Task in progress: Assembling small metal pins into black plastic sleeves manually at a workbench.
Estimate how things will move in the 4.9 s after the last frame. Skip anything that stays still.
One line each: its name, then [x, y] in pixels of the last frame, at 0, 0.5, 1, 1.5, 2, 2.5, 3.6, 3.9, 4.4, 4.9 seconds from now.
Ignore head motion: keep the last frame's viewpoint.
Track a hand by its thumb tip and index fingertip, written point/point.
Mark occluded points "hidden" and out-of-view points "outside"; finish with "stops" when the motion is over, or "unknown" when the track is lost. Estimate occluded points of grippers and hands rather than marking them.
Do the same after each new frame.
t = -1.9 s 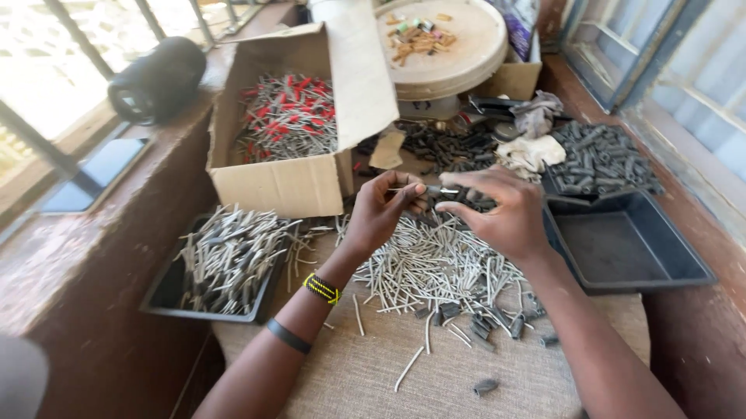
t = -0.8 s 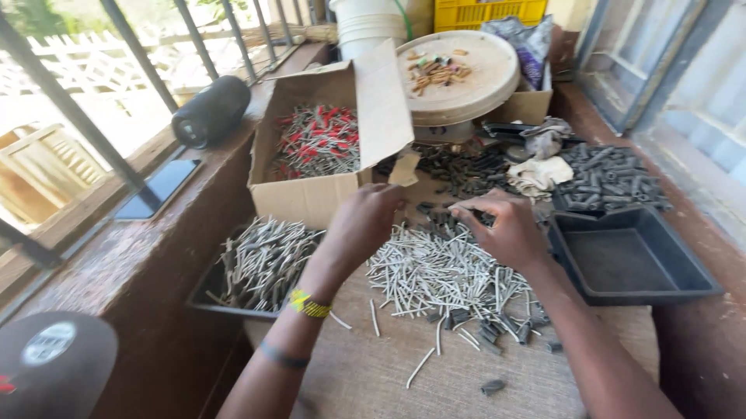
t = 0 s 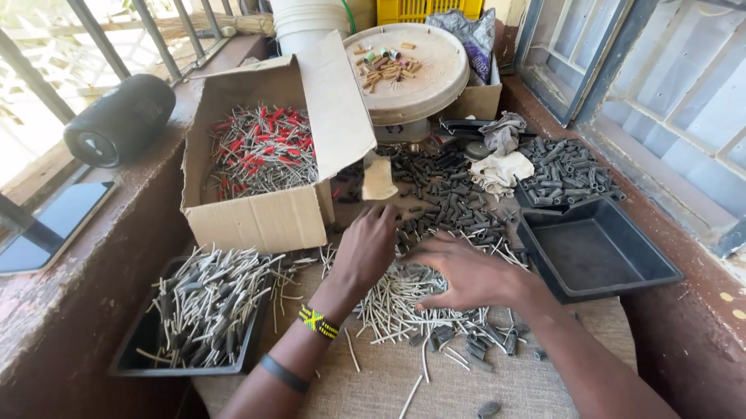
black plastic sleeve: hidden [396, 215] [402, 218] [411, 211] [405, 206] [418, 216] [397, 210] [399, 209] [408, 215] [414, 219]
thin metal pin: hidden hidden [429, 227] [432, 206] [416, 201] hidden [407, 207] [409, 207] hidden hidden
thin metal pin: hidden hidden hidden hidden hidden hidden hidden [414, 225] [425, 215] [430, 224]
left hand: [392, 228]/[392, 223] [403, 211]/[404, 207] [398, 210]/[403, 201] [405, 215]/[406, 204] [400, 211]/[404, 198] [417, 221]/[418, 211] [395, 214]/[399, 205] [393, 213]/[397, 205] [402, 218]/[405, 210] [405, 218]/[417, 213]
right hand: [412, 313]/[405, 264] [422, 242]/[419, 244] [438, 220]/[433, 217] [447, 206]/[443, 198] [450, 201]/[450, 187] [432, 212]/[431, 207] [429, 266]/[427, 263] [433, 229]/[429, 221] [442, 218]/[438, 211] [432, 228]/[432, 225]

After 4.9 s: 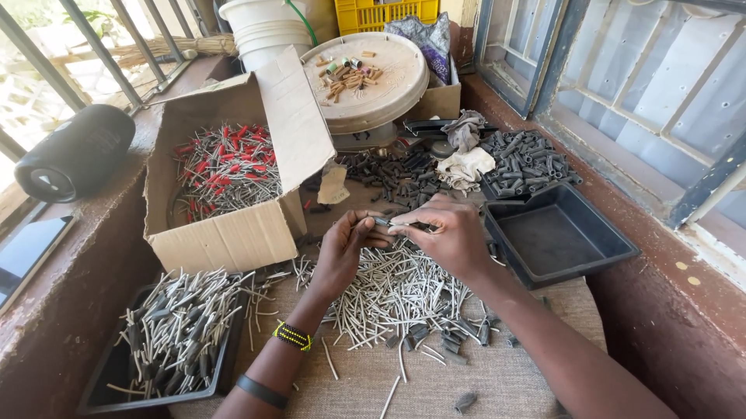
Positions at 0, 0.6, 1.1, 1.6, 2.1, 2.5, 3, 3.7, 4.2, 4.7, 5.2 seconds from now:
black plastic sleeve: [381, 221] [375, 218] [378, 219] [378, 216] [384, 223] [386, 216] [359, 208] [360, 208] [364, 208] [366, 210] [373, 212]
thin metal pin: [395, 225] [392, 216] [392, 217] [394, 219] [386, 213] [380, 210] [373, 205] [371, 204] [373, 204] [377, 205] [384, 206]
left hand: [372, 221]/[384, 215] [364, 219]/[379, 216] [366, 220]/[381, 218] [366, 219]/[378, 214] [377, 225]/[383, 225] [376, 220]/[381, 208] [354, 212]/[360, 206] [353, 211]/[363, 209] [355, 211]/[365, 209] [355, 213]/[364, 212] [366, 217]/[371, 211]
right hand: [398, 228]/[397, 225] [406, 210]/[402, 206] [404, 213]/[400, 210] [395, 224]/[392, 222] [395, 229]/[385, 217] [402, 221]/[397, 208] [403, 263]/[400, 264] [407, 213]/[398, 210] [403, 216]/[395, 213] [409, 215]/[396, 212] [409, 215]/[402, 210]

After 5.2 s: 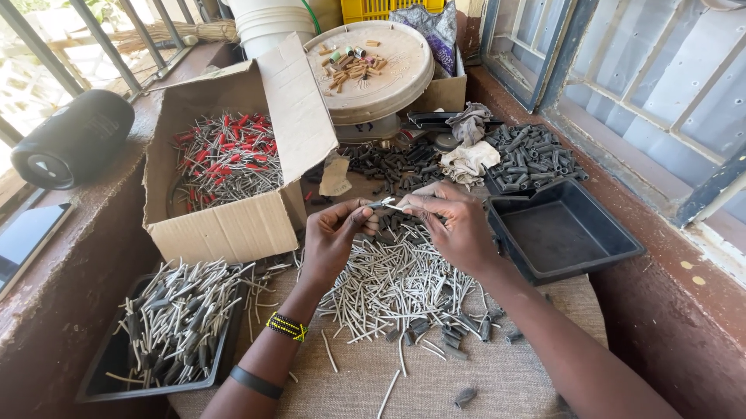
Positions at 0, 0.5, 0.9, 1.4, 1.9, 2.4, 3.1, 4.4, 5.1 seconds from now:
black plastic sleeve: [377, 206] [381, 218] [374, 211] [139, 321] hidden hidden hidden hidden hidden
thin metal pin: hidden hidden hidden hidden hidden hidden hidden [392, 214] [383, 228]
left hand: [369, 211]/[375, 205] [377, 222]/[382, 218] [367, 216]/[370, 211] [154, 324]/[142, 308] [268, 280]/[280, 268] [366, 243]/[379, 236] [364, 230]/[364, 220] [365, 233]/[372, 222] [370, 228]/[369, 217]
right hand: [414, 209]/[406, 204] [411, 214]/[400, 208] [404, 214]/[403, 185] [397, 229]/[396, 223] [423, 277]/[418, 271] [432, 269]/[425, 266] [396, 309]/[378, 266] [395, 221]/[387, 214] [388, 220]/[383, 214]

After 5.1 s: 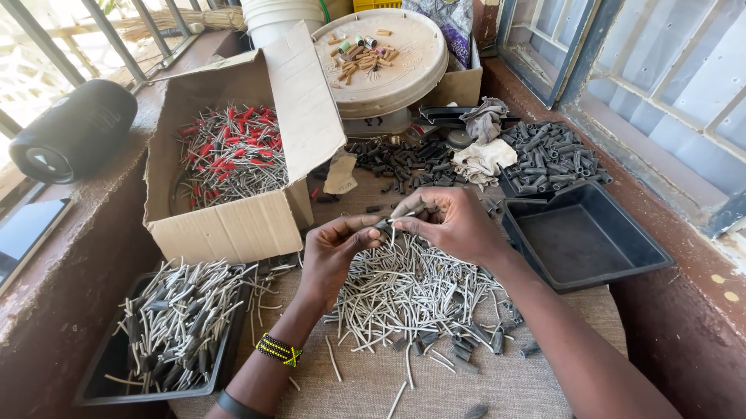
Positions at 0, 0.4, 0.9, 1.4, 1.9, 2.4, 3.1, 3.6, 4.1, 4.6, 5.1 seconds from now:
black plastic sleeve: [381, 225] [374, 218] [377, 218] [369, 217] [369, 217] [373, 220] [377, 224] [359, 207] [360, 210] [370, 217] [377, 223]
thin metal pin: [393, 232] [389, 214] [389, 215] [384, 214] hidden hidden hidden hidden hidden hidden hidden
thin metal pin: hidden hidden hidden hidden [393, 213] [387, 217] [390, 222] [380, 203] [380, 208] [386, 215] hidden
left hand: [380, 230]/[379, 218] [368, 223]/[369, 212] [370, 224]/[368, 213] [362, 220]/[361, 211] [364, 221]/[362, 211] [366, 223]/[365, 213] [372, 224]/[368, 212] [352, 211]/[350, 203] [354, 214]/[353, 206] [367, 222]/[363, 212] [375, 228]/[369, 218]
right hand: [399, 224]/[394, 217] [403, 236]/[390, 209] [394, 213]/[395, 203] [393, 279]/[393, 271] [410, 213]/[407, 206] [402, 215]/[399, 210] [394, 219]/[388, 215] [372, 268]/[367, 255] [394, 227]/[384, 219] [401, 211]/[396, 201] [398, 215]/[394, 210]

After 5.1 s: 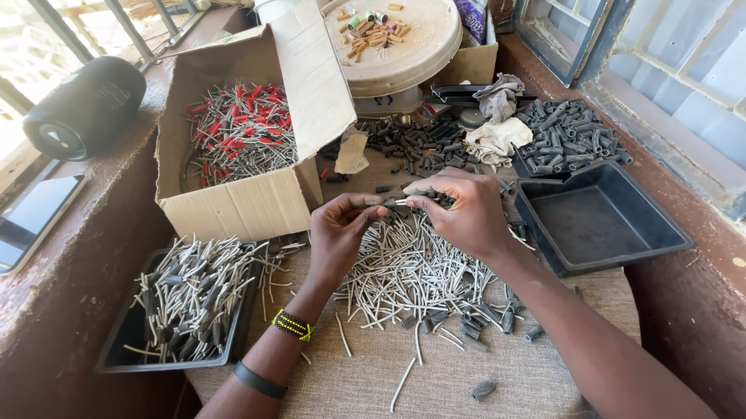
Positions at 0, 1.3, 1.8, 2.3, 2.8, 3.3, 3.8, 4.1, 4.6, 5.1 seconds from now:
black plastic sleeve: [389, 204] [134, 303] hidden hidden hidden hidden hidden hidden hidden hidden
black plastic sleeve: hidden hidden hidden hidden hidden hidden [371, 214] [372, 207] [388, 210] [400, 213]
thin metal pin: hidden hidden hidden hidden hidden hidden hidden [415, 207] [401, 203] [403, 207]
left hand: [388, 208]/[381, 198] [142, 299]/[139, 298] [392, 233]/[415, 229] [383, 218]/[402, 212] [381, 227]/[383, 218] [382, 212]/[389, 214] [370, 214]/[375, 210] [367, 209]/[367, 208] [386, 214]/[386, 208] [390, 217]/[395, 211]
right hand: [411, 195]/[407, 190] [410, 202]/[405, 197] [429, 184]/[423, 180] [437, 173]/[435, 175] [413, 212]/[408, 214] [418, 220]/[416, 213] [412, 246]/[418, 240] [419, 211]/[417, 210] [413, 200]/[411, 198] [415, 197]/[405, 197]

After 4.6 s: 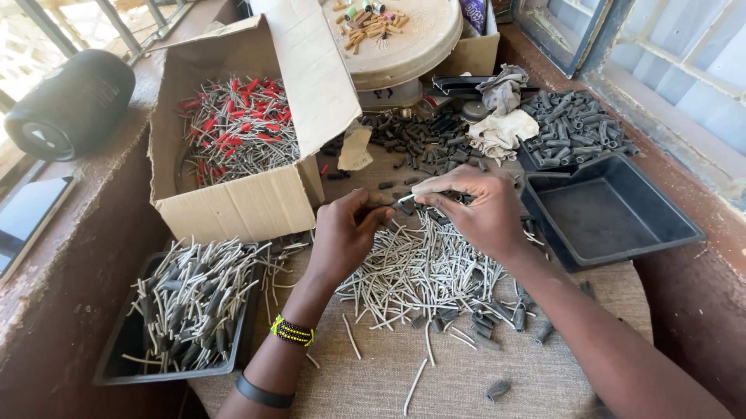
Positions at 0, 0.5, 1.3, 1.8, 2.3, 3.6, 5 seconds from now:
black plastic sleeve: [393, 205] [406, 208] [403, 213] [403, 215] [400, 212] [410, 219] [401, 208]
left hand: [390, 209]/[391, 203] [395, 212]/[400, 207] [396, 218]/[401, 211] [402, 219]/[404, 210] [401, 217]/[401, 208] [402, 217]/[409, 212] [403, 218]/[401, 203]
right hand: [419, 195]/[417, 193] [421, 191]/[412, 192] [493, 268]/[484, 257] [451, 206]/[448, 194] [440, 206]/[436, 194] [497, 274]/[495, 262] [452, 218]/[454, 231]

